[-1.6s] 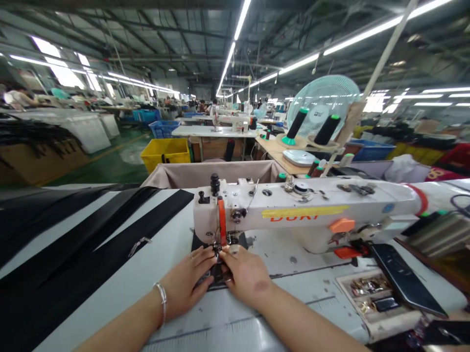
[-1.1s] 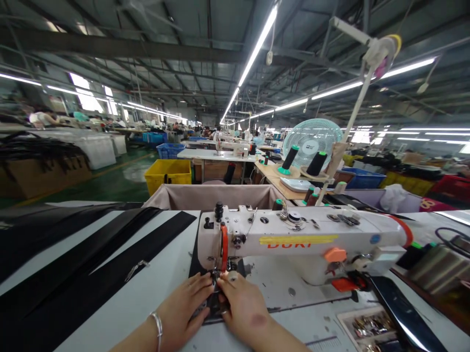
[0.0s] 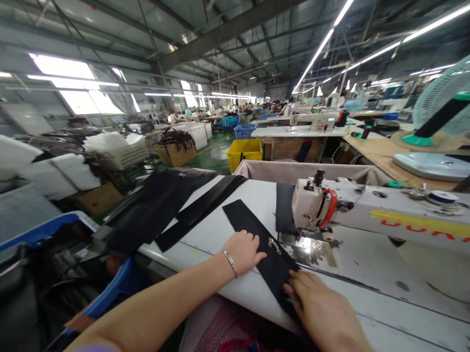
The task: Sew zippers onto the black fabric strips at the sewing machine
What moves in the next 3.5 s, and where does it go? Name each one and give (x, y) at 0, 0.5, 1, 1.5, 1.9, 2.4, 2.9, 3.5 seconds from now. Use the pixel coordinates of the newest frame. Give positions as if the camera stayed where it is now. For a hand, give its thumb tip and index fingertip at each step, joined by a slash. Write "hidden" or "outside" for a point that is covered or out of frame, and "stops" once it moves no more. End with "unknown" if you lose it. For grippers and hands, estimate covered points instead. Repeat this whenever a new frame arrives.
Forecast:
black fabric strip with attached zipper: (266, 256) (333, 305) (341, 288) (342, 309) (328, 309) (329, 310) (330, 307) (328, 305)
plain black fabric strip: hidden (210, 200) (200, 215) (231, 280) (237, 287) (283, 296) (288, 294) (287, 294)
small metal thread snips: hidden (324, 315) (330, 298) (335, 283) (328, 287) (319, 293) (318, 292) (314, 282)
left hand: (267, 254)/(260, 240) (205, 211)/(202, 207) (188, 234)/(178, 235) (212, 289)/(232, 258) (239, 235)/(249, 223) (286, 273)/(308, 260) (286, 266)/(306, 258) (285, 262)/(305, 253)
right hand: (290, 289)/(286, 281) (313, 309)/(301, 293) (331, 339)/(310, 310) (329, 285)/(328, 265) (316, 287)/(310, 267) (317, 288)/(308, 265) (318, 288)/(307, 264) (315, 280)/(306, 257)

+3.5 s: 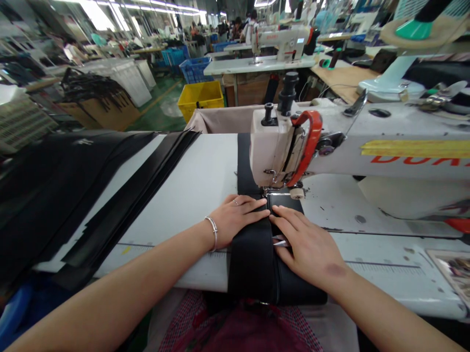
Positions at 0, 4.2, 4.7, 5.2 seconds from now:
black fabric strip with attached zipper: (295, 269) (300, 303) (297, 269) (292, 247)
plain black fabric strip: (252, 264) (250, 302) (254, 275) (253, 255)
small metal thread snips: (281, 242) hidden hidden (292, 346)
left hand: (249, 229)/(270, 213) (237, 309)/(273, 268) (240, 283)/(273, 246) (242, 256)/(272, 228)

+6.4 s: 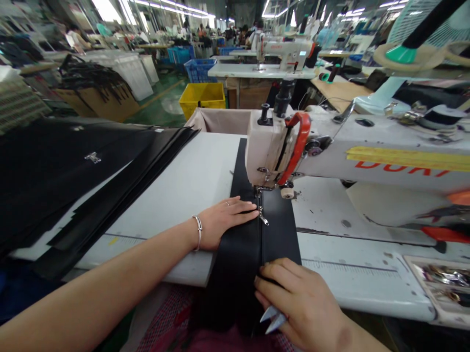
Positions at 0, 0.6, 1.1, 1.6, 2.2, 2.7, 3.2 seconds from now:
black fabric strip with attached zipper: (281, 233) (282, 246) (282, 247) (282, 248) (280, 224) (279, 209) (277, 197)
plain black fabric strip: (239, 240) (237, 246) (240, 247) (239, 248) (242, 228) (244, 204) (243, 190)
small metal thread snips: (273, 319) (273, 219) hidden hidden (278, 330) (275, 306) (272, 265)
left hand: (235, 242)/(260, 215) (237, 246)/(261, 230) (236, 253)/(265, 235) (237, 254)/(264, 228) (232, 252)/(263, 225) (230, 253)/(263, 226) (247, 241)/(261, 227)
right hand: (267, 288)/(256, 280) (267, 218)/(268, 218) (267, 196)/(274, 196) (272, 212)/(270, 205) (267, 323)/(260, 283) (291, 290)/(262, 268) (284, 260)/(263, 241)

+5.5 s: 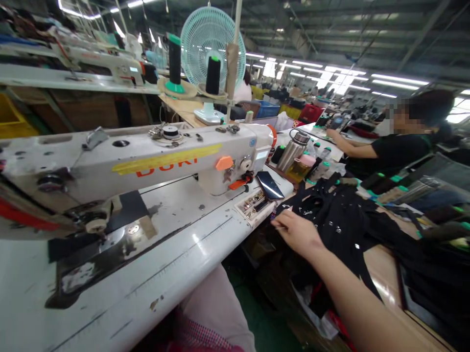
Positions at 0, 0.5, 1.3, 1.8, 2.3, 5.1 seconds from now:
plain black fabric strip: hidden hidden outside (115, 333) (115, 336) (123, 299)
black zipper with silver pull: (301, 202) (317, 203) (124, 305) (133, 301) (133, 300) hidden
right hand: (275, 225)/(274, 229) (325, 204)/(317, 193) (123, 264)/(115, 259) (132, 262)/(107, 257) (132, 261)/(111, 257) unknown

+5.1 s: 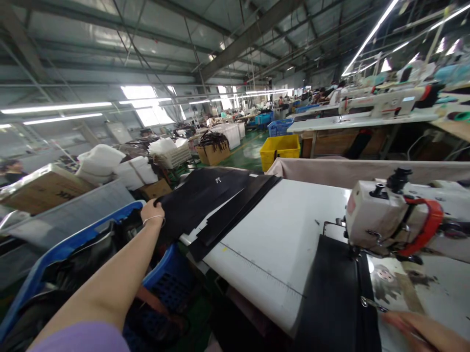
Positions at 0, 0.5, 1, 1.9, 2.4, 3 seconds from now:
plain black fabric strip: (330, 308) (327, 327) (324, 347) (314, 351) outside (329, 346)
black zipper with silver pull: hidden (366, 333) outside outside outside outside

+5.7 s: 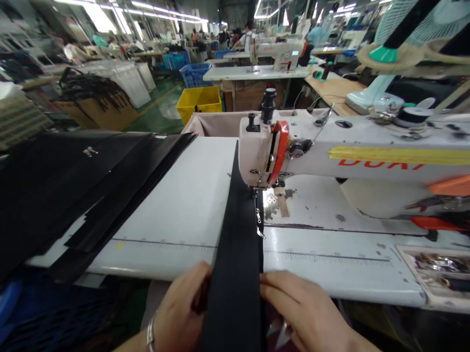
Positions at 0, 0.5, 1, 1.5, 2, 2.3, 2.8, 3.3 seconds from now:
plain black fabric strip: (236, 259) (238, 256) (239, 252) (240, 249) (241, 225) (241, 207) (241, 195) (239, 182)
black zipper with silver pull: (260, 249) (261, 256) (260, 255) (261, 245) (261, 228) (261, 217) (261, 207) (259, 198)
small metal thread snips: (278, 333) (265, 231) (267, 263) (271, 307) (269, 300) (269, 294) (266, 261) (265, 230)
right hand: (279, 297)/(257, 284) (269, 227)/(270, 228) (268, 194)/(271, 190) (280, 288)/(256, 270) (276, 280)/(258, 268) (270, 277)/(257, 267) (272, 253)/(258, 246) (266, 225)/(258, 219)

